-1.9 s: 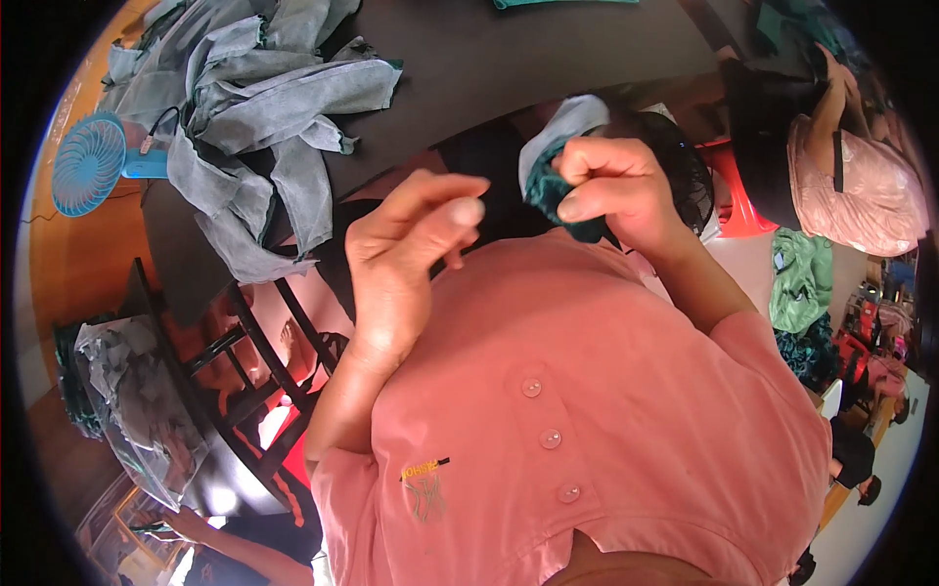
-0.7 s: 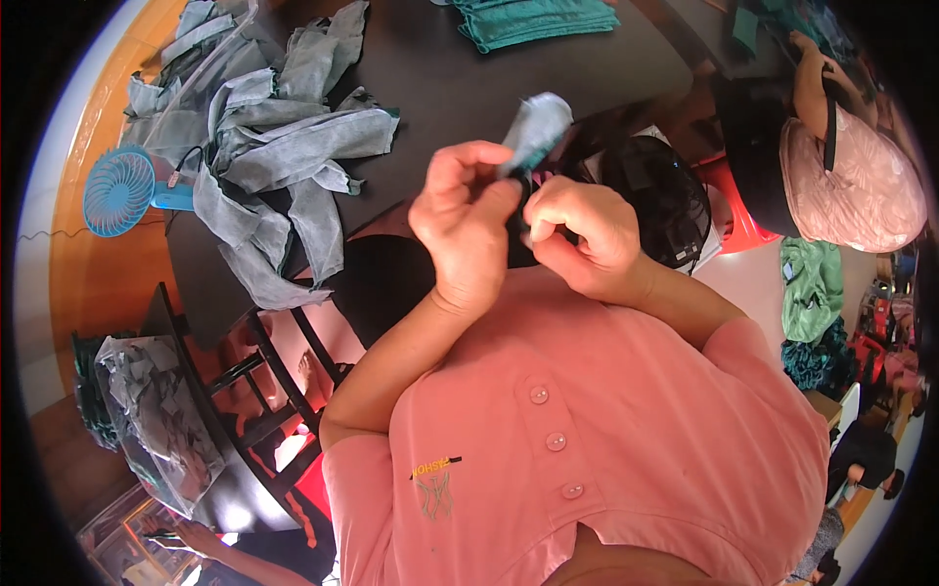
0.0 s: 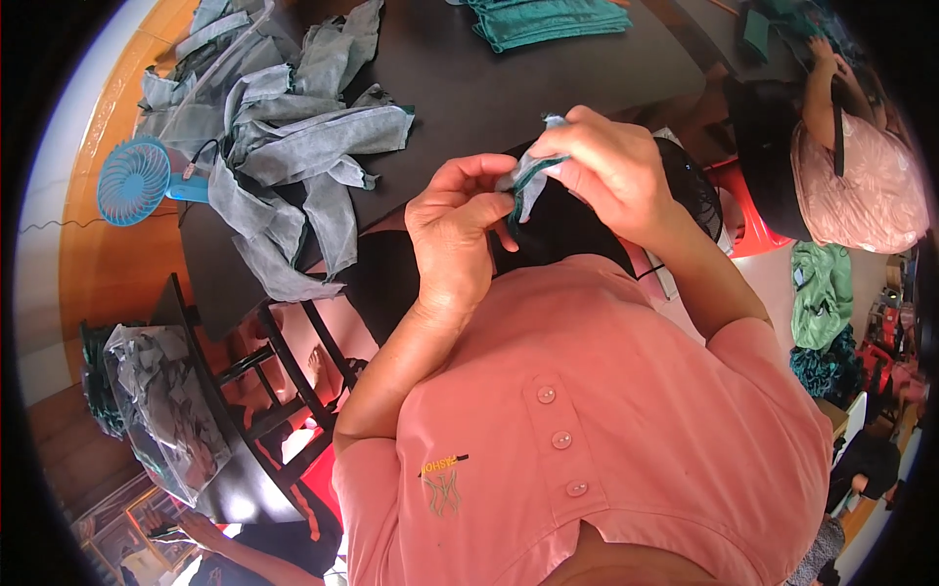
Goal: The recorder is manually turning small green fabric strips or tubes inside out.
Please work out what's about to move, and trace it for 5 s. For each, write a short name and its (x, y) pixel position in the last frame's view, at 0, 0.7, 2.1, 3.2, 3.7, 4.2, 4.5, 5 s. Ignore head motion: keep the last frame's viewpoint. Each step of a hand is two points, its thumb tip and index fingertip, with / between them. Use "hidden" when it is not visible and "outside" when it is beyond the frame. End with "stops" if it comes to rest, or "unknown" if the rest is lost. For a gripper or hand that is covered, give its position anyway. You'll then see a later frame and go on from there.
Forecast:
green velvet fabric tube with grey lining: (528, 176) (527, 160) (516, 195) (524, 205) (533, 211) (524, 213) (520, 210) (528, 219)
left hand: (504, 197)/(507, 165) (501, 179)/(521, 170) (499, 201)/(515, 178) (512, 214)/(527, 188) (522, 216)/(533, 199) (516, 219)/(529, 198) (511, 218)/(522, 201) (520, 218)/(533, 199)
right hand: (557, 166)/(547, 149) (545, 165)/(555, 152) (531, 218)/(542, 218) (544, 201)/(551, 195) (546, 208)/(555, 197) (545, 220)/(555, 211) (556, 215)/(557, 207) (550, 209)/(556, 203)

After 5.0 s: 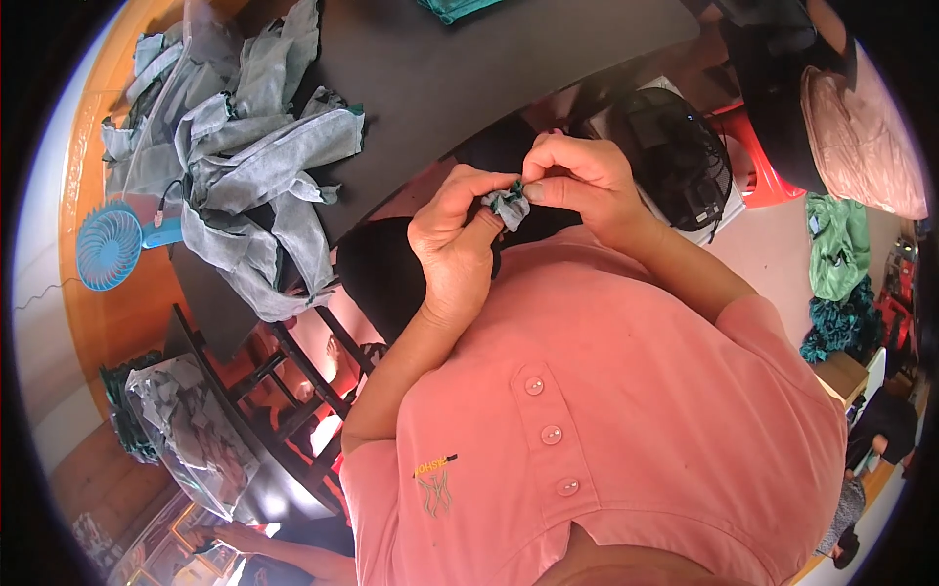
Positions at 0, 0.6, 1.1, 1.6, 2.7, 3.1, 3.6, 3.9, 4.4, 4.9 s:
green velvet fabric tube with grey lining: (508, 205) (463, 178) (485, 219) (481, 229) (417, 188) (482, 254) (484, 229) (490, 226) (481, 214) (482, 237)
left hand: (499, 204)/(511, 182) (464, 183)/(468, 167) (462, 200)/(467, 181) (468, 201)/(475, 178) (419, 194)/(412, 177) (451, 222)/(458, 202) (454, 193)/(457, 187) (463, 196)/(463, 192) (470, 225)/(483, 235) (491, 244)/(521, 310)
right hand: (531, 191)/(537, 184) (500, 192)/(482, 182) (493, 191)/(476, 179) (497, 182)/(470, 184) (449, 186)/(426, 177) (491, 200)/(480, 200) (472, 198)/(461, 183) (468, 180)/(452, 191) (450, 182)/(460, 171) (391, 250)/(401, 244)

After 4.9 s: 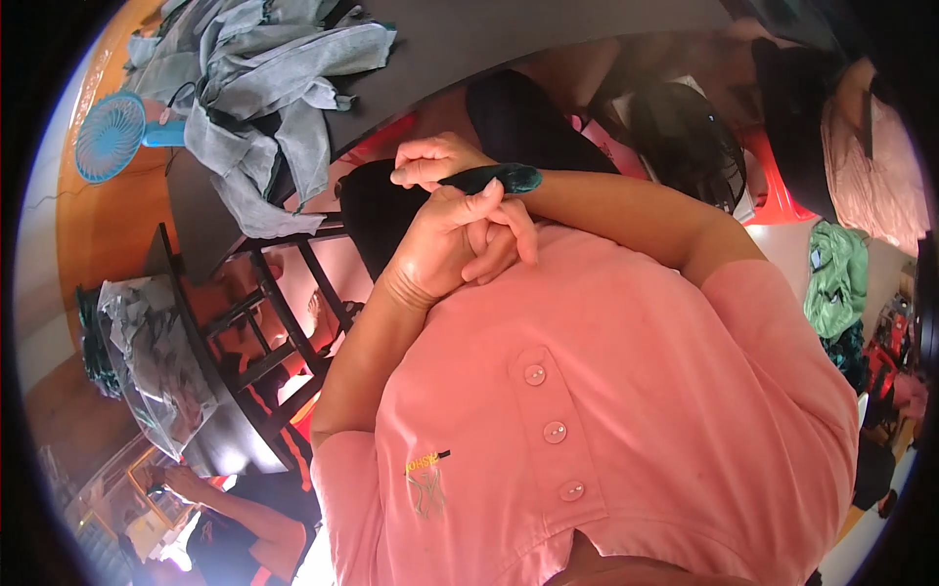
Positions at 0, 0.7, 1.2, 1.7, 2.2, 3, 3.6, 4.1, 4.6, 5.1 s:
green velvet fabric tube with grey lining: (491, 179) (454, 149) (466, 166) (474, 184) (619, 134) (629, 192) (516, 141) (454, 3) (428, 1) (428, 1)
clear plastic bin of grey strips: (170, 47) (170, 47) (170, 47) (170, 47) (170, 47) (170, 47) (170, 47) (170, 47) (157, 29) (145, 67)
left hand: (502, 176)/(523, 257) (416, 148)/(466, 232) (426, 169)/(501, 222) (446, 178)/(491, 219) (447, 231)/(452, 183) (535, 236)/(596, 212) (420, 100)/(456, 97) outside (202, 139)/(179, 140) (202, 126)/(190, 127)
right hand: (393, 184)/(404, 183) (489, 147)/(488, 129) (505, 161)/(515, 157) (494, 161)/(493, 180) (633, 130)/(624, 144) (688, 143)/(681, 116) (629, 193)/(627, 175) (516, 14)/outside unknown

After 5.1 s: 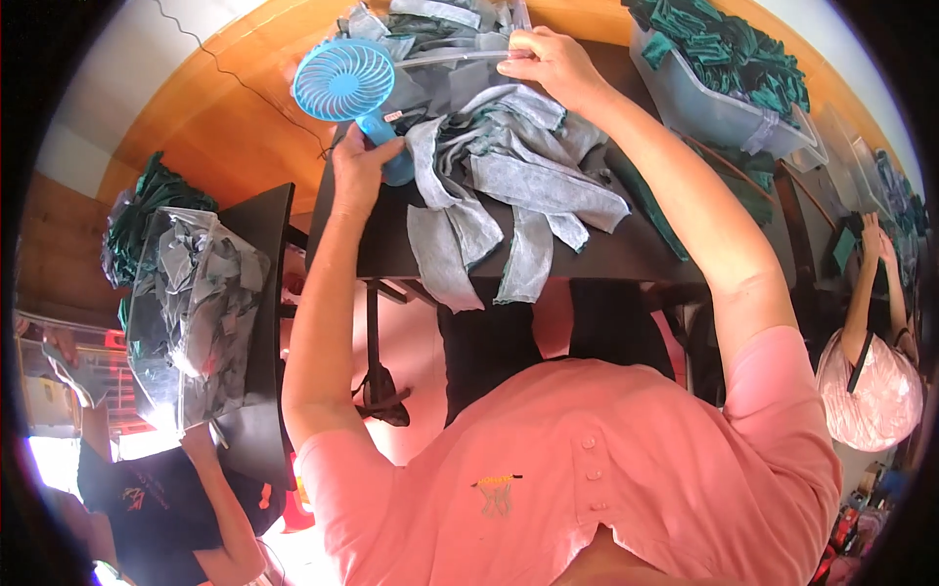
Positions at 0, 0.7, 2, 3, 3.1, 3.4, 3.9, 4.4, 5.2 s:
grey inside-out fabric tube: (439, 252) (439, 256) (553, 246) (565, 257) (567, 258) (572, 264) (572, 290) (590, 288) (599, 298)
clear plastic bin of grey strips: (440, 51) (446, 93) stops
left hand: (402, 141)/(389, 130) (426, 304)/(414, 290) (543, 279)/(545, 275) (550, 279)/(549, 271) (557, 279)/(556, 273) (558, 288)/(556, 281) (556, 283)/(557, 278) (579, 291)/(579, 288) (586, 295)/(589, 296)
right hand: (500, 68)/(511, 56) (477, 229)/(470, 222) (562, 261)/(558, 267) (574, 270)/(568, 279) (578, 270)/(570, 279) (586, 272)/(575, 284) (591, 277)/(584, 286) (593, 295)/(595, 294) (598, 311)/(604, 313)

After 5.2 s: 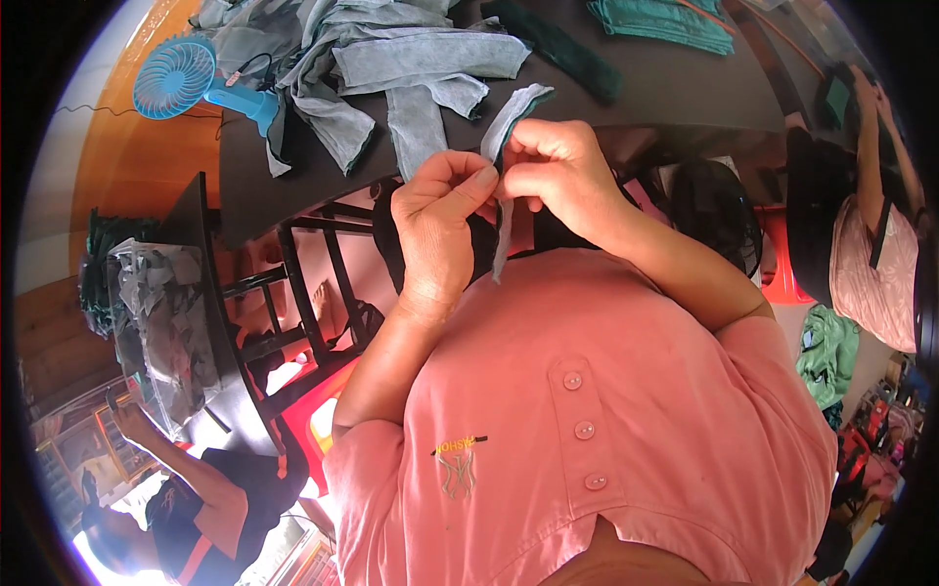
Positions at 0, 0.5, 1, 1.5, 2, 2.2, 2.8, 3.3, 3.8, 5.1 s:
grey inside-out fabric tube: (499, 168) (509, 170) (505, 174) (524, 173) (561, 144) (580, 141) (572, 150) (562, 155) (560, 161) (542, 164)
left hand: (486, 169)/(492, 170) (520, 188)/(504, 188) (492, 180)/(498, 182) (526, 188)/(510, 179) (527, 160)/(532, 148) (550, 146)/(567, 136) (560, 157)/(576, 139) (544, 157)/(559, 143) (544, 168)/(565, 147) (528, 165)/(549, 135)
right hand: (507, 185)/(518, 186) (528, 164)/(535, 180) (529, 170)/(524, 182) (546, 167)/(543, 178) (568, 167)/(556, 177) (593, 155)/(582, 162) (593, 152)/(589, 135) (582, 161)/(583, 151) (592, 176)/(595, 182) (589, 147)/(583, 140)

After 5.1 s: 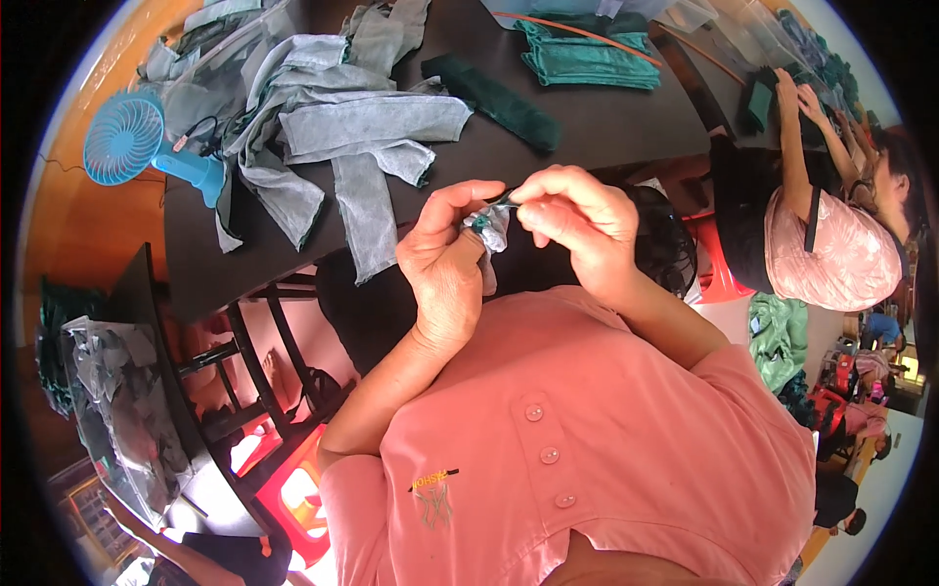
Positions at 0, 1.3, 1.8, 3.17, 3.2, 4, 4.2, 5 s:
grey inside-out fabric tube: (490, 227) (452, 205) (431, 205) (509, 213) (511, 216) (506, 282) (495, 265) (510, 271)
left hand: (475, 227)/(494, 197) (446, 225)/(456, 201) (432, 217)/(433, 199) (501, 216)/(497, 205) (492, 219)/(491, 207) (475, 286)/(523, 381) (436, 266)/(507, 347) (453, 248)/(532, 283)
right hand: (534, 206)/(527, 200) (500, 343)/(419, 320) (451, 224)/(445, 218) (528, 190)/(499, 173) (521, 195)/(489, 177) (488, 292)/(485, 283) (535, 266)/(531, 234) (548, 253)/(549, 250)

